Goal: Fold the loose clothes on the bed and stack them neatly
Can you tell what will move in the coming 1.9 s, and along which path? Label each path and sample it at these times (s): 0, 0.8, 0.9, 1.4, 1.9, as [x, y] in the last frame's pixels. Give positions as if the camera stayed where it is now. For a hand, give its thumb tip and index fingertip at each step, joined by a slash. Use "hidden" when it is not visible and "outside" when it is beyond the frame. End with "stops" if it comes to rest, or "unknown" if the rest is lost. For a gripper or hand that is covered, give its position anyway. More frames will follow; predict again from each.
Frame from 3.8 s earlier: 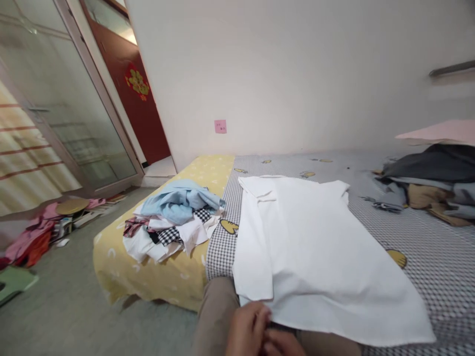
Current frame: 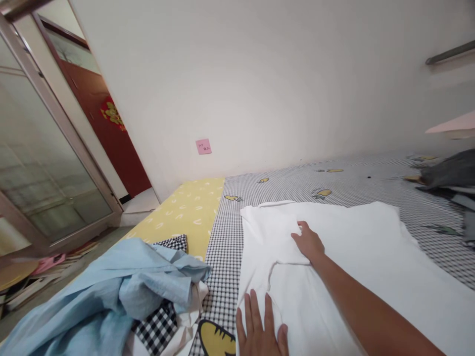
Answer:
white shirt: [334, 279] [342, 291] stops
left hand: [285, 320]/[268, 294] [288, 320]/[270, 295] [286, 320]/[270, 294] [275, 315]/[268, 290] outside
right hand: [295, 232]/[296, 224] [248, 238]/[248, 228] [253, 243]/[250, 231] outside/[386, 330] outside/[400, 346]

